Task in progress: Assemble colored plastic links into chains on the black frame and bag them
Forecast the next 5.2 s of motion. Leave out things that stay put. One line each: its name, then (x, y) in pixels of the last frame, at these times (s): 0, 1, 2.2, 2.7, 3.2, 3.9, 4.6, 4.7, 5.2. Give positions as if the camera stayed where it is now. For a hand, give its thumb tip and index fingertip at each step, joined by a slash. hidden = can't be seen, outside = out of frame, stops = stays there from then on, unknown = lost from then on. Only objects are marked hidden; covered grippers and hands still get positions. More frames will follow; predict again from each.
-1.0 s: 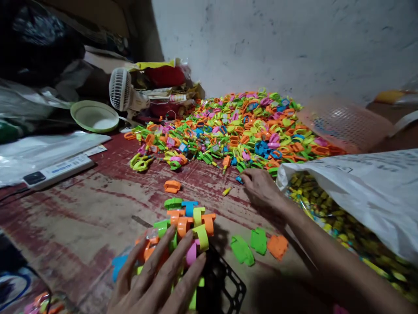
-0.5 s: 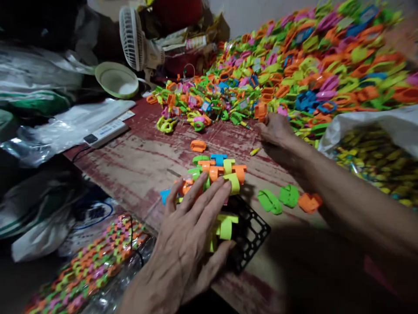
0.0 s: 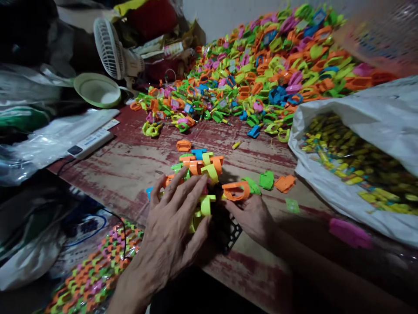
orange plastic link: (236, 191) (214, 200) (213, 190) stops
green plastic link: hidden hidden (243, 167) (233, 184) (225, 182) (222, 177) stops
left hand: (202, 213)/(210, 179) (227, 199)/(217, 157) (212, 186)/(215, 161) (222, 195)/(218, 164) (217, 187)/(213, 173) (217, 184)/(215, 172) (212, 185)/(214, 163) stops
right hand: (222, 199)/(222, 202) (214, 211)/(199, 197) (229, 180)/(230, 190) (226, 192)/(219, 193) (225, 190)/(214, 191) (228, 193)/(240, 165) (267, 128)/(260, 127) (266, 121)/(258, 119) (255, 125)/(252, 128)

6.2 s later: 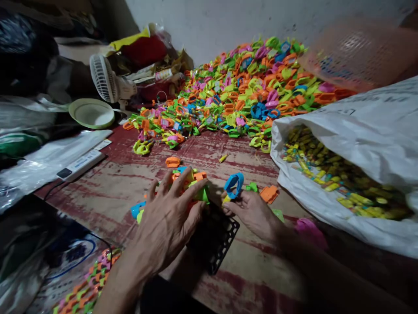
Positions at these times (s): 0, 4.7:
black frame with colored links: (199, 216) (204, 207)
left hand: (197, 200)/(207, 179) (187, 231)/(184, 223)
right hand: (222, 203)/(223, 204) (227, 138)/(232, 139)

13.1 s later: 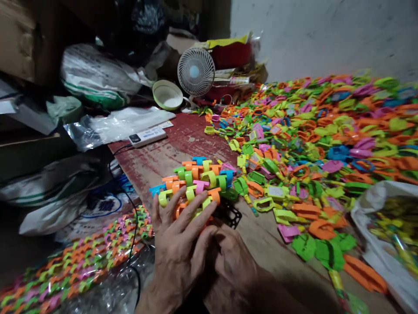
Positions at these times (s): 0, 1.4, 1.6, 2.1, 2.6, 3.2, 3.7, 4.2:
black frame with colored links: (199, 190) (203, 194) (201, 192) (199, 192) (213, 190) (213, 195) (214, 194) (210, 191)
green plastic link: hidden (231, 220) (232, 216) (221, 217) hidden hidden hidden hidden
orange plastic link: hidden hidden hidden hidden hidden hidden (242, 224) (237, 208)
left hand: (205, 222)/(217, 203) (206, 226)/(212, 203) (206, 226)/(212, 202) (214, 229)/(213, 202) (231, 215)/(228, 178) (225, 203)/(224, 178) (228, 205)/(223, 178) (226, 208)/(223, 180)
right hand: (208, 240)/(193, 233) (219, 225)/(216, 222) (219, 223)/(216, 223) (222, 229)/(212, 233) unknown

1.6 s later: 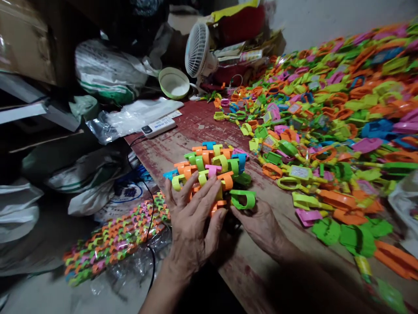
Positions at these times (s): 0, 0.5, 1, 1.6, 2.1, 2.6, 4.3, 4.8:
black frame with colored links: (210, 174) (208, 175) (222, 172) (222, 178) (223, 176) (219, 173) (219, 177) (216, 174)
green plastic link: (243, 200) (232, 200) hidden hidden hidden hidden hidden hidden
orange plastic link: hidden hidden hidden hidden (254, 207) (248, 192) hidden hidden
yellow plastic link: hidden hidden hidden hidden hidden hidden (264, 152) (238, 183)
left hand: (216, 207)/(221, 184) (224, 210)/(222, 184) (241, 196)/(237, 159) (235, 184)/(234, 161) (238, 187)/(233, 161) (236, 189)/(233, 163) (238, 180)/(235, 159) (237, 180)/(235, 161)
right hand: (230, 206)/(227, 206) (233, 211)/(224, 215) unknown

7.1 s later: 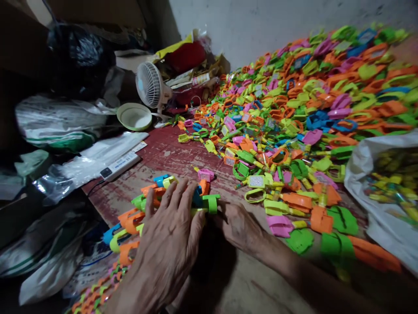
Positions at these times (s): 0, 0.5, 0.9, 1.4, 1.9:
black frame with colored links: (163, 214) (159, 217) (164, 216) (155, 221) (161, 231)
yellow plastic link with label: (257, 181) (257, 181) (257, 181) (257, 181) (258, 194)
left hand: (196, 211)/(196, 185) (200, 211)/(199, 188) (200, 208)/(196, 187) (198, 205)/(197, 183) (183, 217)/(184, 186)
right hand: (213, 215)/(204, 212) (212, 218)/(201, 211) (211, 217)/(200, 212) (276, 186)/(273, 188) (258, 213)/(259, 206)

